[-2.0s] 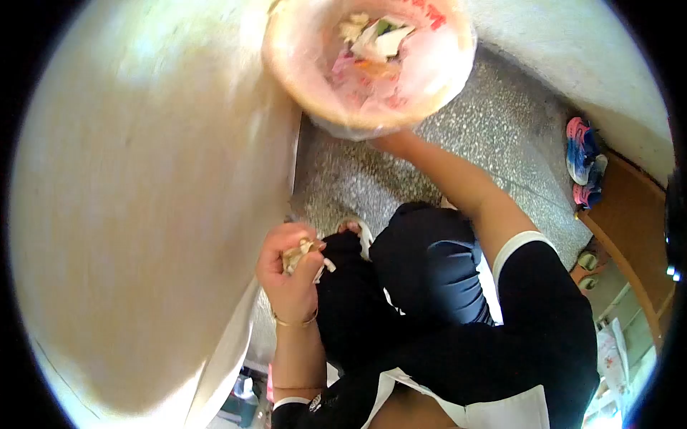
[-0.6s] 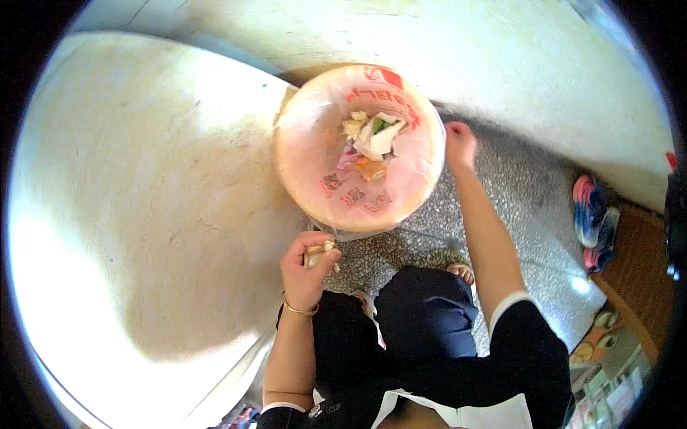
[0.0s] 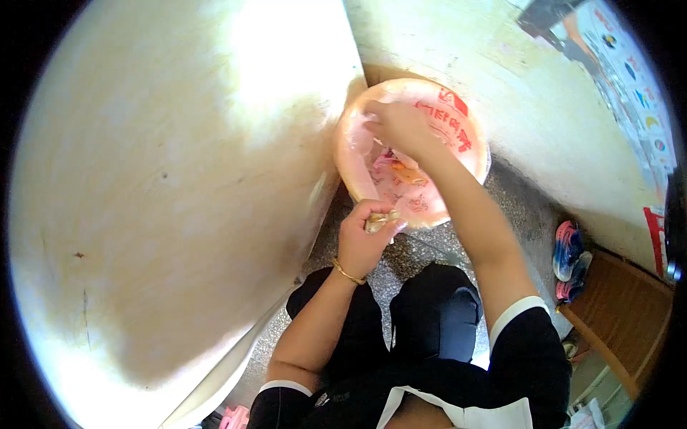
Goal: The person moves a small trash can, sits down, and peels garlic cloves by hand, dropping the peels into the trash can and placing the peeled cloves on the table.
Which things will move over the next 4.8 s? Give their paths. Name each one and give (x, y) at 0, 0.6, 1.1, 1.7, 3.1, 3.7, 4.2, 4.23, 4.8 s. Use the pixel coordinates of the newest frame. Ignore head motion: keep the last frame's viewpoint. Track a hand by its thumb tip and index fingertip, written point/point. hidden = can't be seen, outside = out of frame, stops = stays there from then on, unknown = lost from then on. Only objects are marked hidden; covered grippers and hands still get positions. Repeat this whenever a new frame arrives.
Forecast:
small orange trash can with plastic liner: (411, 153) (417, 154) (502, 333) outside (204, 377) (236, 368) (232, 362) stops
partial garlic bulb: (379, 222) (385, 272) outside outside outside (173, 397) (179, 407) (180, 407) (182, 413)
garlic clove: hidden hidden hidden hidden hidden hidden (158, 415) (157, 417) (164, 428)
left hand: (398, 223)/(390, 213) (406, 272)/(396, 262) outside outside outside (171, 398)/(175, 396) (175, 404)/(178, 403) (176, 404)/(178, 403) (178, 410)/(179, 409)
right hand: (372, 126)/(372, 114) (460, 184)/(467, 201) (504, 415)/(499, 408) outside (194, 400)/(206, 399) (231, 375)/(239, 373) (158, 416)/(157, 413) (158, 419)/(156, 415) outside/(160, 424)

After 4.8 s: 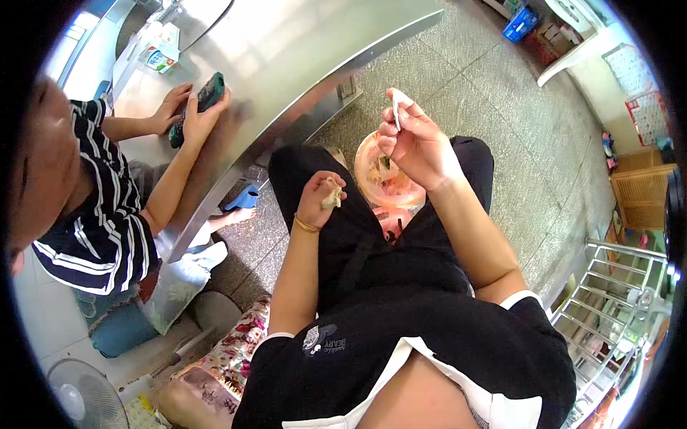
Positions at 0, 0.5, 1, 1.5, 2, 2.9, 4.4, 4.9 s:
partial garlic bulb: (332, 196) (355, 202) (393, 185) (395, 191) (407, 182) hidden hidden (392, 161)
garlic clove: (396, 114) (413, 146) (413, 179) (416, 184) (415, 165) (405, 155) (410, 162) (404, 160)
left hand: (327, 182)/(333, 178) (357, 186)/(361, 182) (412, 184)/(408, 172) (412, 190)/(411, 178) (417, 171)/(417, 162) (403, 157)/(405, 149) (404, 162)/(412, 152) (401, 164)/(406, 152)
right hand: (403, 111)/(390, 95) (424, 146)/(418, 131) (424, 182)/(419, 179) (426, 187)/(426, 184) (437, 166)/(435, 169) (411, 159)/(410, 159) (415, 163)/(411, 169) (413, 166)/(411, 166)

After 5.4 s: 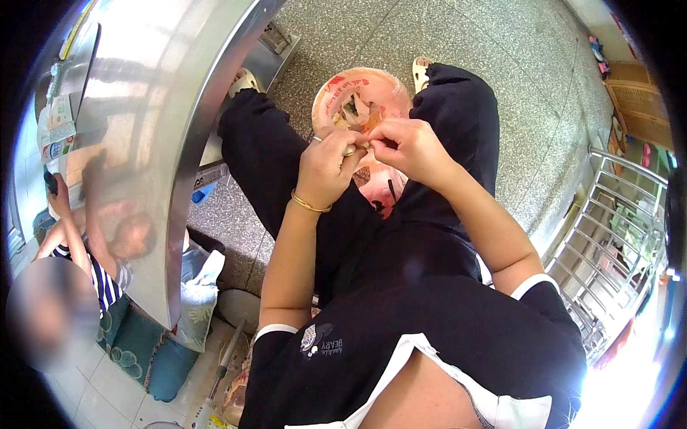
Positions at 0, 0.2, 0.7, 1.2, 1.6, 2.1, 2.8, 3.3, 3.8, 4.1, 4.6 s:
partial garlic bulb: (349, 151) (348, 148) (322, 139) (325, 137) (329, 140) (332, 141) (336, 142) (341, 149) (340, 145) (343, 144) (344, 157)
garlic clove: (364, 143) (367, 140) (339, 127) (345, 126) (347, 124) (356, 128) (356, 130) (361, 131) (362, 130) (365, 131) (348, 126)
left hand: (360, 150)/(361, 139) (360, 146)/(361, 133) (335, 134)/(335, 121) (343, 133)/(343, 121) (340, 132)/(342, 120) (346, 137)/(355, 129) (358, 143)/(351, 129) (356, 139)/(358, 126) (360, 139)/(360, 125) (363, 141)/(364, 125) (345, 127)/(350, 115)
right hand: (376, 146)/(378, 141) (377, 138)/(377, 137) (381, 114)/(386, 116) (373, 109)/(379, 114) (358, 125)/(356, 126) (360, 132)/(358, 132) (367, 135)/(364, 132) (370, 134)/(365, 129) (370, 127)/(366, 129) (370, 128)/(368, 129) (372, 121)/(372, 124)

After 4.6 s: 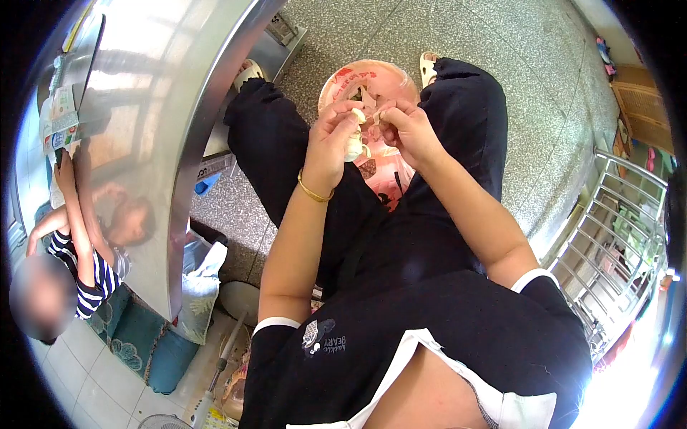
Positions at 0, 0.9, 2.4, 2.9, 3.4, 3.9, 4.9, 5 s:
partial garlic bulb: (353, 147) (350, 142) (348, 153) (351, 156) (348, 155) (347, 154) (357, 134) (358, 132)
left hand: (355, 117)/(360, 106) (351, 115)/(353, 106) (354, 123)/(364, 119) (361, 124)/(365, 125) (349, 121)/(370, 120) (351, 122)/(366, 115) (348, 119)/(358, 102) (360, 127)/(358, 104)
right hand: (381, 112)/(382, 115) (375, 118)/(374, 110) (376, 125)/(375, 127) (378, 128)/(383, 129) (394, 112)/(396, 116) (380, 104)/(375, 103) (376, 132)/(370, 124) (376, 132)/(370, 123)

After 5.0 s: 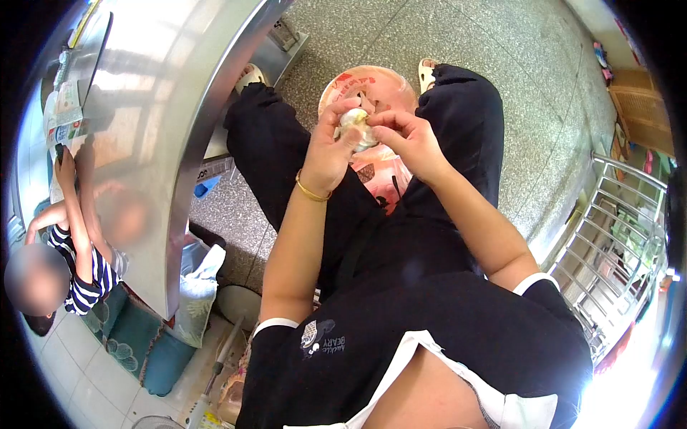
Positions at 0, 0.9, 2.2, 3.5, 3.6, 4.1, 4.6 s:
partial garlic bulb: (356, 132) (370, 138) (366, 132) hidden hidden (337, 140) (352, 139)
left hand: (359, 126)/(357, 105) (376, 144)/(374, 107) (362, 120)/(367, 120) (363, 134)/(355, 114) (364, 135)/(354, 114) (311, 112)/(338, 111) (367, 133)/(365, 117)
right hand: (374, 132)/(368, 124) (372, 138)/(369, 129) (375, 126)/(371, 116) (360, 142)/(358, 146) (357, 140)/(357, 147) (373, 124)/(358, 129) (376, 123)/(372, 123)

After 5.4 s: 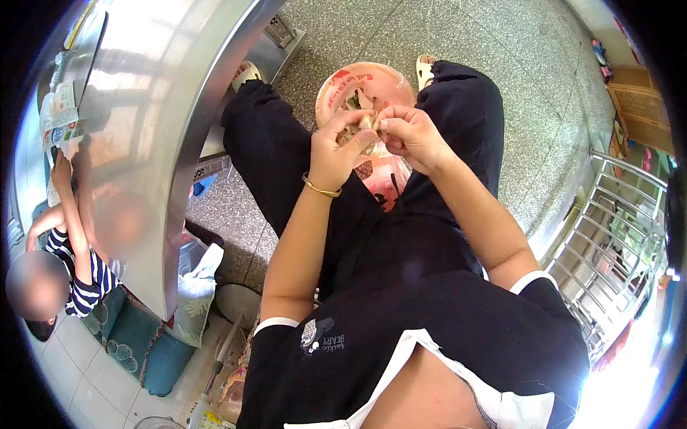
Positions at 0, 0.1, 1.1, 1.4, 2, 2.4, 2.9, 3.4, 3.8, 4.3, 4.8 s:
garlic clove: (369, 123) (346, 111) (371, 124) (370, 124) (372, 125) (369, 126) (367, 120) (351, 111) (356, 114) (358, 114) (358, 121)
left hand: (366, 128)/(365, 113) (340, 116)/(350, 107) (367, 131)/(363, 118) (369, 132)/(367, 120) (369, 133)/(367, 120) (365, 134)/(364, 120) (362, 127)/(360, 112) (343, 116)/(346, 103) (351, 119)/(350, 105) (347, 115)/(355, 103) (349, 119)/(358, 112)
right hand: (382, 123)/(380, 124) (388, 118)/(387, 120) (376, 123)/(376, 123) (381, 123)/(380, 123) (381, 124)/(380, 125) (380, 124)/(378, 127) (385, 114)/(385, 114) (385, 103)/(385, 99) (371, 118)/(367, 116) stops

